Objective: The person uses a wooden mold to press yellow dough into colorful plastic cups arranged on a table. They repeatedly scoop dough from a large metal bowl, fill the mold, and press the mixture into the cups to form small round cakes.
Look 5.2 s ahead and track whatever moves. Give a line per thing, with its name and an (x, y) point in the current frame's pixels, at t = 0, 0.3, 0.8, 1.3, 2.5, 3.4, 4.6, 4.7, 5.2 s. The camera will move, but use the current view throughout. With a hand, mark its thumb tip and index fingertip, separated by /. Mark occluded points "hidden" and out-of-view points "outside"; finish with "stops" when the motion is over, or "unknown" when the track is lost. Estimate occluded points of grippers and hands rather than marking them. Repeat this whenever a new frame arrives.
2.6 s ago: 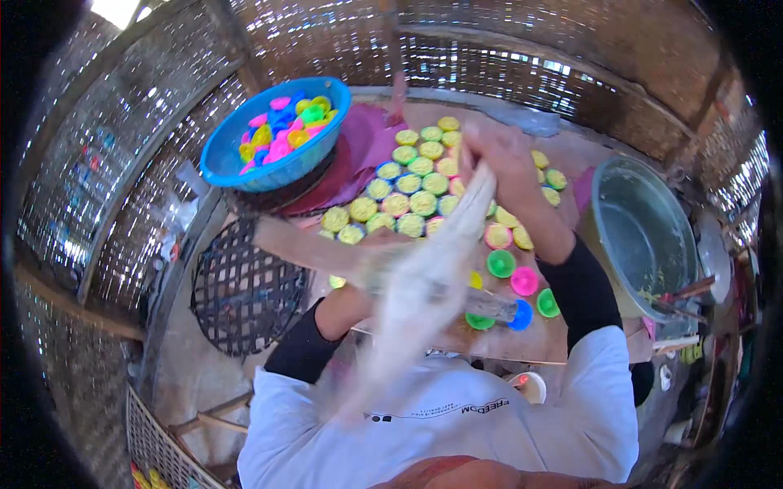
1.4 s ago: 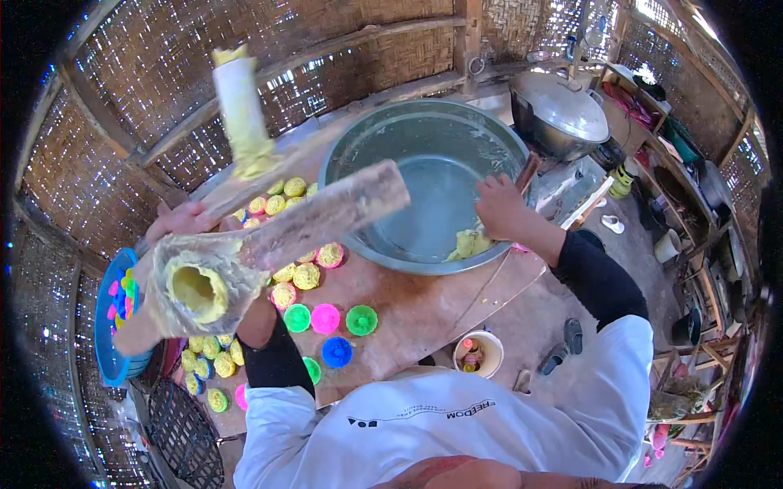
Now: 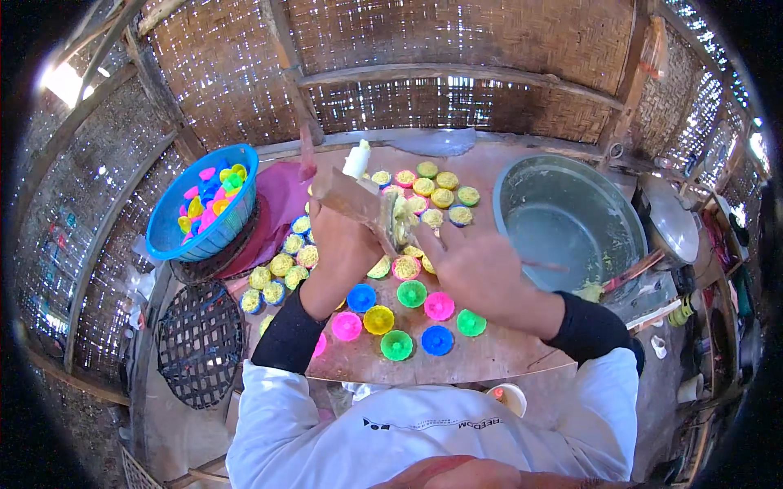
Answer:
wooden dough press with brass barrel: (389, 218) (339, 192) (360, 184) (256, 217) (329, 338) (287, 329) (285, 337) stops
wooden plunger with white piston: (356, 165) (313, 167) (332, 158) (356, 260) (332, 312) (292, 300) (292, 315) stops
wooden-handled dough spatula: (422, 232) (422, 226) (401, 256) (619, 301) stops
left hand: (394, 218)/(378, 184) (349, 209)/(327, 184) (366, 186)/(345, 171) (288, 241)/(286, 193) (345, 354)/(327, 328) (192, 317)/(200, 293) (215, 311)/(224, 321) stops
right hand: (439, 262)/(430, 228) (483, 267)/(479, 241) (453, 293)/(449, 278) (538, 254)/(543, 251) (338, 365)/(327, 285) (334, 277)/(350, 298) (313, 305)/(361, 312) (313, 311)/(357, 320) (315, 308)/(358, 319)

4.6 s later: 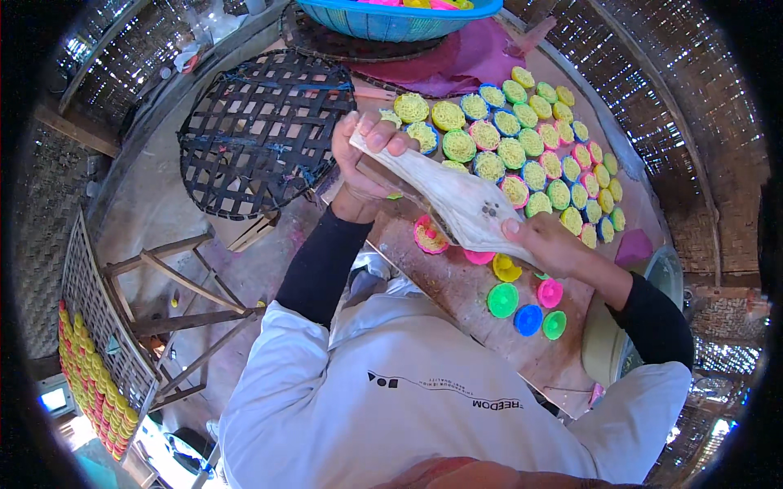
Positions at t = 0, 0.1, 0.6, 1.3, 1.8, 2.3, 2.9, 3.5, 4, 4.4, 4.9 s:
wooden dough press with brass barrel: (438, 222) (434, 224) (433, 223) (465, 222) (465, 189) (321, 217) (265, 214) (271, 210) (262, 211) (251, 208) (226, 224)
wooden plunger with white piston: (471, 208) (466, 209) (468, 210) (496, 214) (498, 192) (357, 172) (267, 172) (271, 169) (262, 169) (243, 170) (203, 202)
pink plastic cup: (431, 235) (431, 235) (431, 235) (431, 235) (431, 235) (431, 235) (431, 235) (431, 235) (430, 234) (422, 206) (386, 84)
left hand: (350, 112)/(358, 137) (343, 110)/(351, 134) (347, 112)/(355, 136) (446, 193)/(455, 177) (417, 232)/(413, 206) (382, 207)/(370, 170) (306, 195)/(292, 176) (309, 191)/(290, 168) (301, 194)/(287, 174) (282, 189)/(266, 170) (242, 202)/(229, 193)
right hand: (507, 220)/(521, 255) (499, 224)/(511, 260) (502, 222)/(516, 260) (533, 238)/(514, 255) (525, 219)/(514, 246) (469, 212)/(455, 221) (447, 219)/(437, 213) (440, 220)/(427, 214) (436, 254)/(422, 203) (425, 227)/(414, 168) (381, 104)/(386, 51)

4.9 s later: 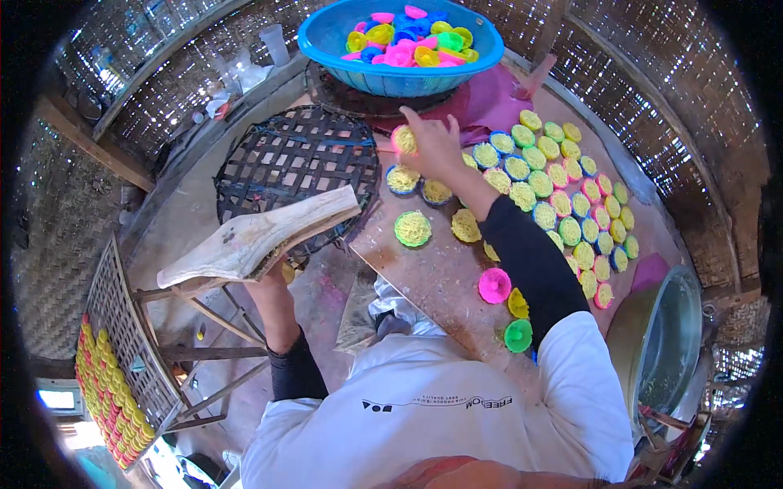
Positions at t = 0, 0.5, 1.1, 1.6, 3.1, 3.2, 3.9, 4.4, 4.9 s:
wooden dough press with brass barrel: (263, 265) (252, 279) (510, 229) (558, 296) (630, 370) (631, 369) (627, 366) stops
wooden plunger with white piston: (242, 244) (260, 243) (577, 255) (685, 415) (658, 326) stops
wooden-handled dough spatula: (653, 432) (653, 432) (653, 432) hidden (621, 415) (615, 417) (621, 417) (616, 400) (629, 417)
left hand: (278, 247)/(266, 238) (288, 252)/(268, 236) (510, 237)/(521, 204) (548, 333)/(564, 298) (639, 341)/(654, 326) stops
right hand: (402, 159)/(404, 109) (393, 127)/(405, 95) (617, 126)/(606, 112) (684, 410)/(690, 410) (637, 429)/(637, 427) (632, 431)/(632, 430) (641, 427)/(642, 427) (635, 414)/(634, 415) (642, 427)/(642, 430)

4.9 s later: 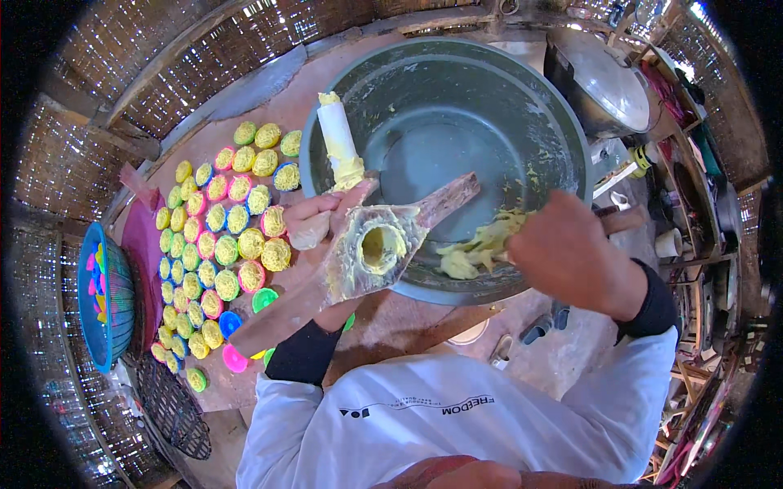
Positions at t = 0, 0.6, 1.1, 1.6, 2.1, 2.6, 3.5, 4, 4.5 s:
wooden dough press with brass barrel: (377, 248) (277, 183) (193, 277) (121, 260) (155, 246) (96, 323) (181, 381) (232, 394) (173, 386)
wooden plunger with white piston: (349, 174) (238, 118) (125, 230) (93, 250) (111, 223) (164, 311) (179, 392) (202, 404) (161, 367)
wooden-handled dough spatula: (508, 248) (521, 250) (164, 368) (162, 370) (162, 376) (502, 271) (331, 463) (331, 463) hidden
left hand: (363, 223)/(347, 193) (265, 162)/(236, 149) (190, 262)/(162, 240) (131, 252)/(104, 246) (150, 251)/(134, 222) (116, 319)/(97, 304) (198, 386)/(174, 371) (249, 403)/(227, 383) (112, 389)/(101, 322)
right hand: (524, 256)/(530, 258) (589, 264)/(578, 245) (259, 304)/(255, 278) (268, 360)/(251, 334) (249, 340)/(240, 322) (473, 211)/(489, 202) (179, 414)/(151, 332) (232, 434)/(184, 386) (201, 369)/(235, 364)

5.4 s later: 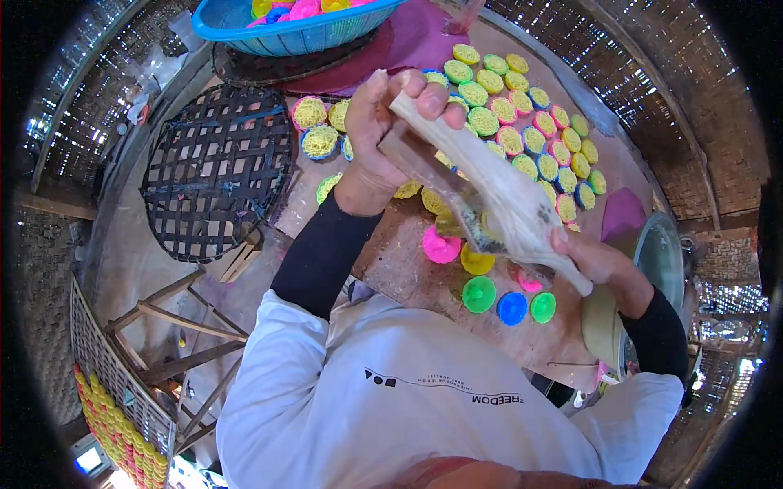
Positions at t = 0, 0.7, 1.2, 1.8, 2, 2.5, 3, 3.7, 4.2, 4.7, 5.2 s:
wooden dough press with brass barrel: (471, 220) (442, 233) (448, 229) (445, 233) (435, 234) (447, 232) (471, 229) (407, 224) (239, 233) (260, 225) (278, 216)
wooden plunger with white piston: (520, 208) (479, 221) (484, 222) (480, 227) (470, 228) (481, 231) (504, 228) (453, 215) (245, 192) (256, 185) (273, 177)
left hand: (368, 71)/(398, 95) (361, 107)/(376, 131) (371, 108)/(381, 137) (371, 110)/(385, 138) (359, 101)/(374, 131) (371, 93)/(391, 125) (445, 207)/(448, 198) (438, 236)/(442, 174) (294, 200)/(283, 181) (298, 206)/(285, 185) (305, 198)/(294, 178)
right hand: (547, 227)/(521, 255) (505, 240)/(501, 275) (509, 248)/(515, 276) (507, 252)/(523, 286) (495, 253)/(515, 284) (503, 257)/(518, 280) (525, 258)/(516, 270) (491, 264)/(475, 261) (447, 254)/(461, 219) (457, 247)/(464, 224) (470, 242)/(468, 241)

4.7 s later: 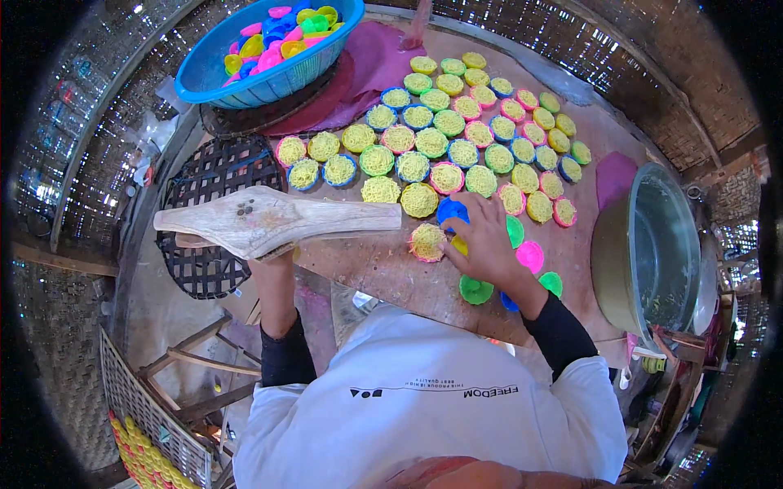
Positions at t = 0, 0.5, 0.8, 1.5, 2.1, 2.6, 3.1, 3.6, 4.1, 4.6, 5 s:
wooden dough press with brass barrel: (263, 253) (276, 242) (278, 240) (279, 242) (277, 246) (269, 252) (264, 248) (268, 257) (328, 257) (509, 223) (549, 277)
wooden plunger with white piston: (254, 219) (267, 210) (266, 207) (266, 210) (268, 212) (257, 218) (254, 216) (255, 223) (329, 214) (579, 255) (677, 387)
pink plastic cup: (427, 242) (427, 242) (427, 242) (427, 242) (427, 242) (428, 244) (433, 237) (575, 196) (590, 203) stops
left hand: (293, 232)/(279, 216) (297, 224)/(285, 208) (299, 223)/(283, 207) (299, 224)/(280, 207) (301, 227)/(279, 209) (292, 231)/(273, 213) (285, 232)/(271, 216) (288, 236)/(270, 223) (362, 215)/(353, 194) (503, 230)/(532, 197) (538, 301)/(564, 268)
right hand: (447, 245)/(450, 223) (459, 238)/(457, 238) (459, 236)/(456, 235) (462, 227)/(465, 223) (449, 239)/(451, 236) (436, 267)/(432, 216) (437, 258)/(442, 200) (570, 196)/(597, 183) (501, 221)/(526, 176) (631, 163)/(637, 150) (701, 364)/(728, 332)

